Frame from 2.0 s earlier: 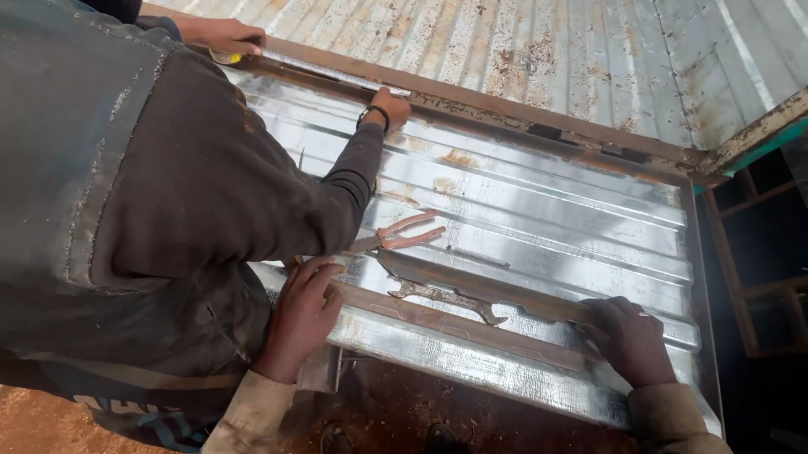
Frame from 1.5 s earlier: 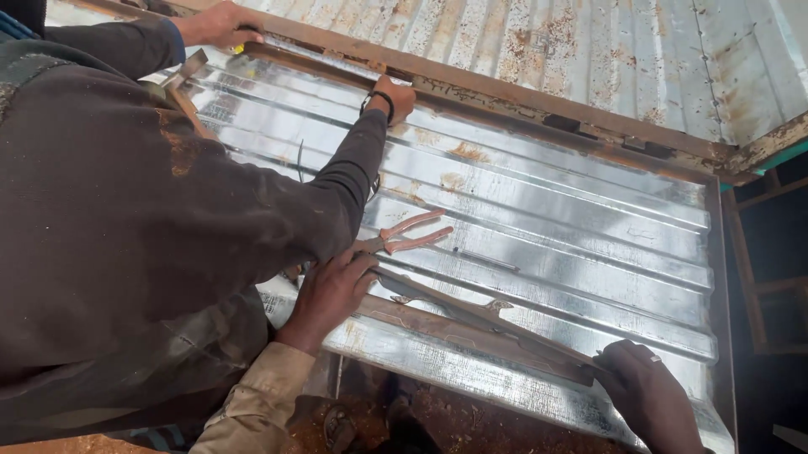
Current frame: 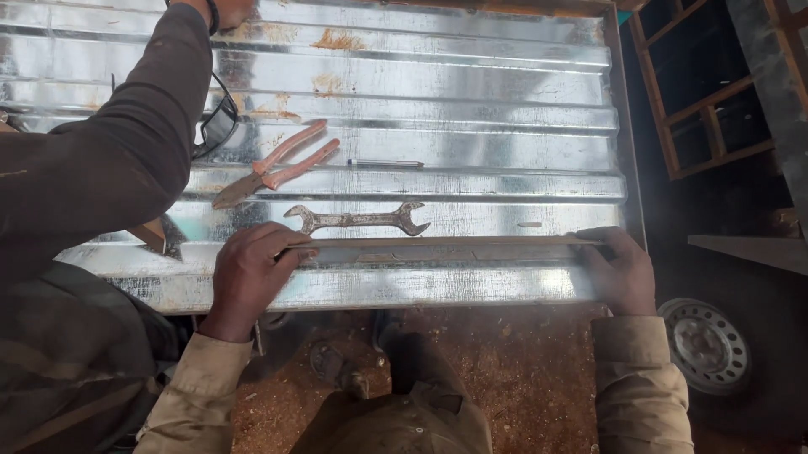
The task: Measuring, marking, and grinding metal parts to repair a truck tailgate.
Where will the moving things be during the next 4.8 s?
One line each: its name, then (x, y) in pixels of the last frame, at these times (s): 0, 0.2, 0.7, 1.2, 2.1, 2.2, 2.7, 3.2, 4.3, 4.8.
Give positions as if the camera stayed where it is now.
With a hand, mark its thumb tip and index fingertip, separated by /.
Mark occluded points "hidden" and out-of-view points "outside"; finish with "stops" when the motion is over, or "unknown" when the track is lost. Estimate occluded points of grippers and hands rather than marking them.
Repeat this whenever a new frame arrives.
notched dark angle iron: (439, 243) (457, 243) (455, 236) (458, 234) (472, 228) (473, 230) (475, 227) (471, 226) (444, 225) (425, 240)
small chalk piece: (529, 224) (529, 224) (529, 224) (529, 224) (529, 224) (529, 224) (529, 224) (529, 224) hidden (377, 278)
left hand: (311, 252)/(307, 243) (315, 249)/(315, 234) (306, 239)/(298, 226) (301, 235)/(297, 220) (305, 228)/(294, 216) (305, 228)/(295, 216) (296, 227)/(288, 205) (298, 228)/(293, 215) (289, 227)/(283, 212) (270, 226)/(282, 204)
right hand: (578, 248)/(579, 235) (589, 245)/(594, 228) (598, 236)/(598, 224) (597, 241)/(598, 230) (599, 231)/(604, 217) (598, 228)/(604, 215) (597, 225)/(603, 214) (597, 229)/(601, 216) (537, 206)/(533, 198) (382, 280)/(384, 270)

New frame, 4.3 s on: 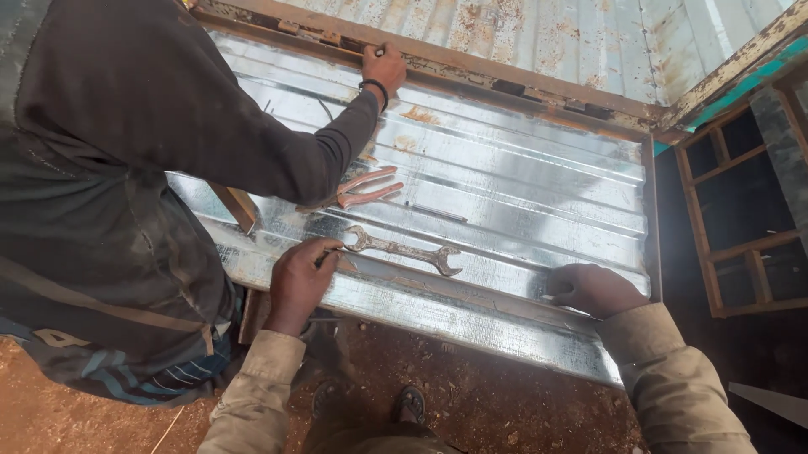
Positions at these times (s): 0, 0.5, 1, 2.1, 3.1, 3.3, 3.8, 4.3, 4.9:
notched dark angle iron: (467, 286) (464, 292) (462, 293) (462, 293) (540, 259) (560, 242) stops
rusty angle iron with chalk marks: (465, 299) (465, 299) (465, 299) (465, 299) (465, 299) (479, 301) (472, 293) (457, 307) (419, 399)
small chalk piece: hidden (401, 320) (338, 266) (417, 324) (528, 283) stops
left hand: (337, 256)/(337, 244) (323, 251)/(338, 237) (336, 254)/(340, 248) (336, 255)/(338, 252) (326, 260)/(325, 246) (383, 293)/(384, 272) (466, 328)/(459, 284) (435, 340)/(436, 286) outside/(325, 433)
right hand: (554, 301)/(552, 294) (401, 323)/(405, 316) (333, 279)/(341, 269) (412, 331)/(415, 318) (556, 266)/(556, 261) (582, 250)/(580, 242) (508, 340)/(512, 293) (515, 343)/(508, 312) (451, 412)/(435, 376)

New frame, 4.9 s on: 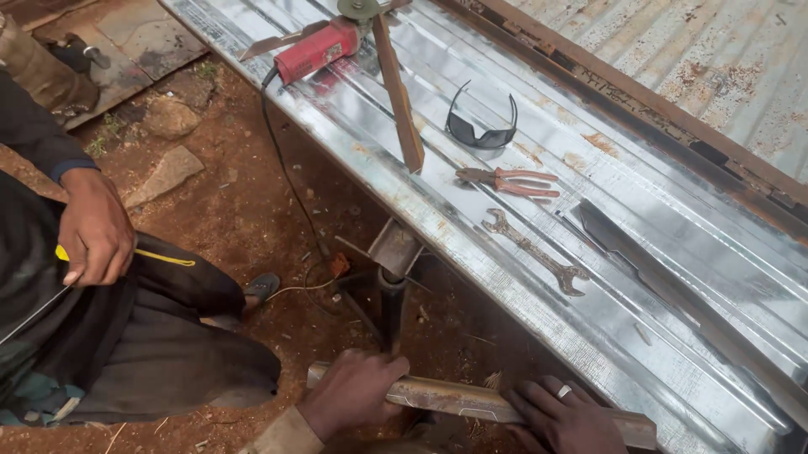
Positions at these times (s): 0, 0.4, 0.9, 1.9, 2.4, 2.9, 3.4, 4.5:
rusty angle iron with chalk marks: (473, 402) (329, 340) (282, 237) (203, 64) (194, 65) (209, 70) (170, 32) (177, 35)
red angle grinder: (322, 48) (322, 48) (322, 48) (217, 215) (116, 339) (70, 357) (89, 359) (78, 129)
left hand: (396, 408)/(395, 379) (260, 371)/(255, 355) unknown
right hand: (511, 428)/(507, 387) (320, 343)/(318, 323) (233, 107)/(246, 92) (186, 200)/(233, 207) (91, 329)/(138, 315) (37, 348)/(78, 335) (50, 354)/(85, 340) (76, 125)/(122, 144)

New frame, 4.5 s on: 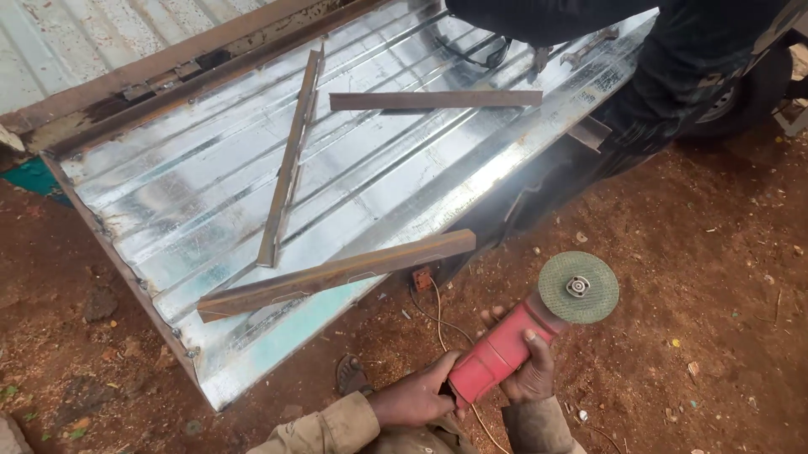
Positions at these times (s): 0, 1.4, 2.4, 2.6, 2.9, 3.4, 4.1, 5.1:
rusty angle iron with chalk marks: (338, 274) (305, 292) (346, 319) (353, 303) (360, 305) (359, 302) (362, 304) (364, 310)
red angle grinder: (515, 340) (448, 378) (485, 360) (492, 354) (479, 328) (452, 304) (454, 299) (451, 294)
left hand: (465, 401)/(471, 358) (300, 343)/(278, 283) (322, 392)/(315, 361) (345, 383)/(331, 357) (350, 381)/(331, 348) (347, 380)/(334, 353) (350, 386)/(339, 358) (349, 389)/(339, 362)
right hand: (526, 330)/(511, 307) (440, 378)/(444, 362) (471, 366)/(472, 349) (476, 361)/(476, 344) (463, 333)/(465, 311) (443, 310)/(444, 291) (446, 308)/(448, 284) (444, 302)/(445, 282)

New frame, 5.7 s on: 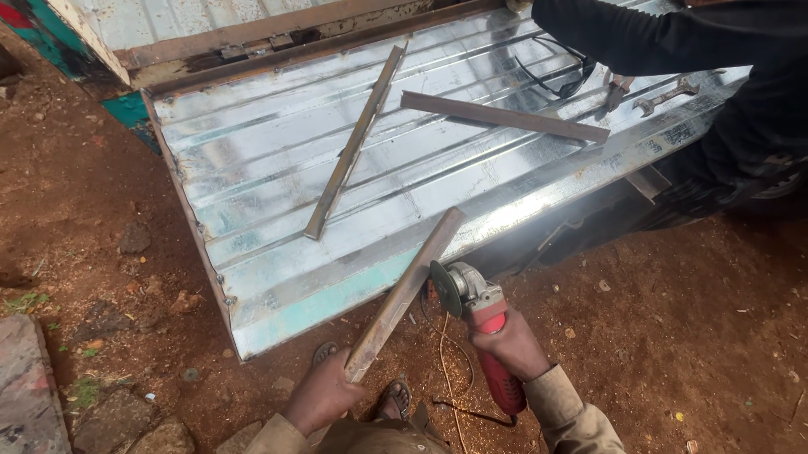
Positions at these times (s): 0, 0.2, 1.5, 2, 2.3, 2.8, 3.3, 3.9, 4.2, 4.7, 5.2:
rusty angle iron with chalk marks: (389, 315) (388, 313) (390, 314) (389, 321) (365, 326) (347, 279) (346, 271) stops
red angle grinder: (491, 332) (490, 329) (494, 328) (503, 342) (542, 360) (536, 377) (531, 369) (521, 363) (521, 363) (520, 357) (520, 354)
left hand: (363, 393)/(353, 362) (361, 391)/(351, 363) (362, 392)/(356, 361) (356, 391)/(351, 361) (318, 368)/(324, 336) (294, 282)/(307, 262) (300, 263)/(302, 246) (303, 254)/(302, 248) (305, 252)/(303, 246) stops
right hand: (474, 338)/(479, 319) (471, 337)/(477, 319) (475, 336)/(482, 311) (484, 344)/(488, 321) (525, 364)/(526, 344) (519, 384)/(518, 363) (512, 374)/(513, 348) (501, 371)/(503, 345) (503, 370)/(506, 340) (501, 364)/(508, 339) (498, 360)/(506, 337)

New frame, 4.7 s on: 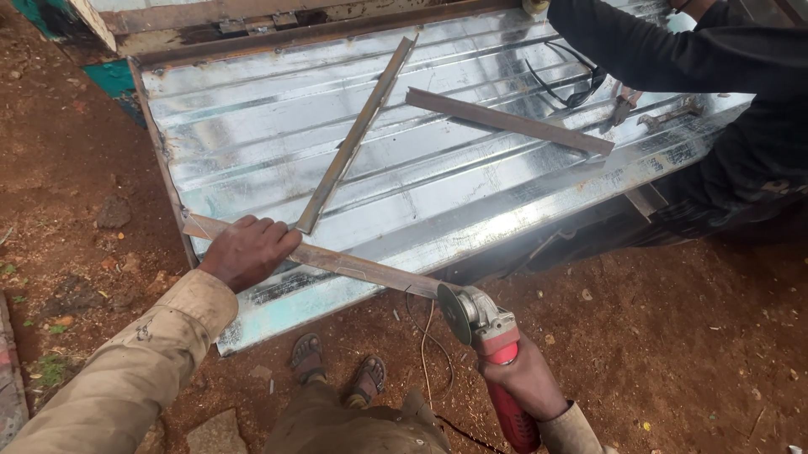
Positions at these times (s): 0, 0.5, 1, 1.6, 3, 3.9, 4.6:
rusty angle iron with chalk marks: (331, 261) (331, 260) (329, 260) (329, 258) (351, 258) (408, 269) (411, 264)
red angle grinder: (501, 359) (501, 357) (502, 354) (501, 354) (519, 362) (490, 373) (476, 343)
left hand: (289, 240)/(285, 236) (290, 241)/(288, 239) (288, 242)/(288, 238) (287, 240)/(288, 235) (300, 261)/(301, 253) (377, 350)/(365, 327) (372, 343)/(366, 309)
right hand: (482, 366)/(490, 341) (480, 361)/(488, 339) (482, 359)/(491, 336) (483, 359)/(492, 332) (500, 365)/(502, 351) (473, 380)/(474, 356) (460, 350)/(463, 326)

